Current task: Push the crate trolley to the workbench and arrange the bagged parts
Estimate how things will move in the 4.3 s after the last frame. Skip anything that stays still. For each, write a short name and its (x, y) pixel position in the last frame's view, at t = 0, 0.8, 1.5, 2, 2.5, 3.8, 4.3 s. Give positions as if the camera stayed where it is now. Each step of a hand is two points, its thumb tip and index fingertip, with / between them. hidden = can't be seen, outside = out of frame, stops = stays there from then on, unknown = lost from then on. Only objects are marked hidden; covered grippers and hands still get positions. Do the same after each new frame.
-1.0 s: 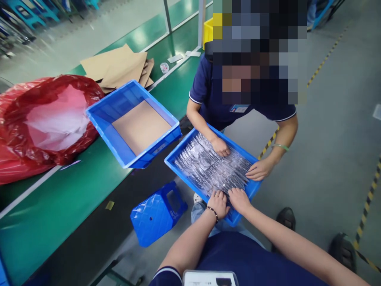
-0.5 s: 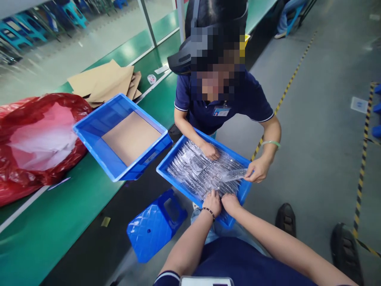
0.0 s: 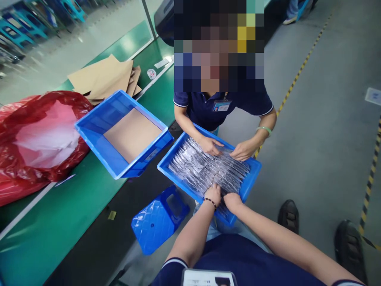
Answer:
part in clear plastic bag: hidden hidden (226, 175) (242, 178) (247, 180) (274, 165) (273, 164)
left hand: (217, 192)/(219, 189) (219, 192)/(221, 193) (227, 176)/(225, 172) (244, 178)/(238, 172) (254, 184)/(247, 177) (236, 161)/(238, 156) (239, 164)/(235, 163)
right hand: (222, 200)/(225, 201) (224, 193)/(225, 196) (230, 177)/(226, 177) (245, 182)/(241, 180) (250, 187)/(251, 189) (273, 169)/(269, 168) (271, 169)/(269, 167)

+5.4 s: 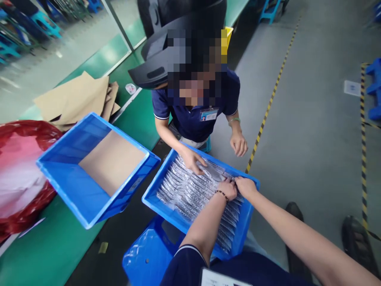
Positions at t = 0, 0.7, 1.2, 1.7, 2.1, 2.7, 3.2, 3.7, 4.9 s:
left hand: (236, 186)/(235, 184) (235, 182)/(235, 181) (235, 184)/(234, 180) (236, 187)/(234, 185) (235, 185)/(234, 179) (234, 184)/(234, 181) (234, 185)/(233, 184) (234, 185)/(234, 184) (220, 174)/(223, 173)
right hand: (237, 182)/(236, 183) (240, 188)/(240, 180) (240, 178)/(238, 178) (239, 181)/(237, 182) (236, 182)/(232, 177) (239, 185)/(232, 176) (239, 187)/(231, 174) (237, 186)/(232, 175) (243, 186)/(241, 188)

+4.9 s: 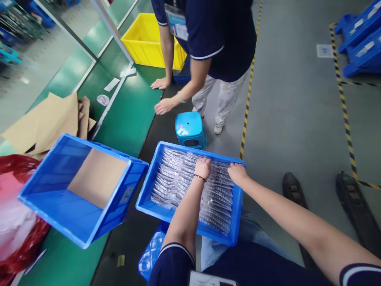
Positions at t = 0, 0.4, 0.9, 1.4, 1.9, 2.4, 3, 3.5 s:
left hand: (207, 164)/(211, 163) (190, 204)/(196, 199) (211, 239)/(212, 225) (212, 242)/(211, 225) (212, 240)/(210, 225) stops
right hand: (231, 170)/(230, 173) (230, 181)/(222, 177) (224, 234)/(217, 231) (220, 229)/(215, 214) (217, 224)/(216, 216) (216, 210)/(217, 197) (217, 197)/(220, 183) (218, 190)/(219, 184)

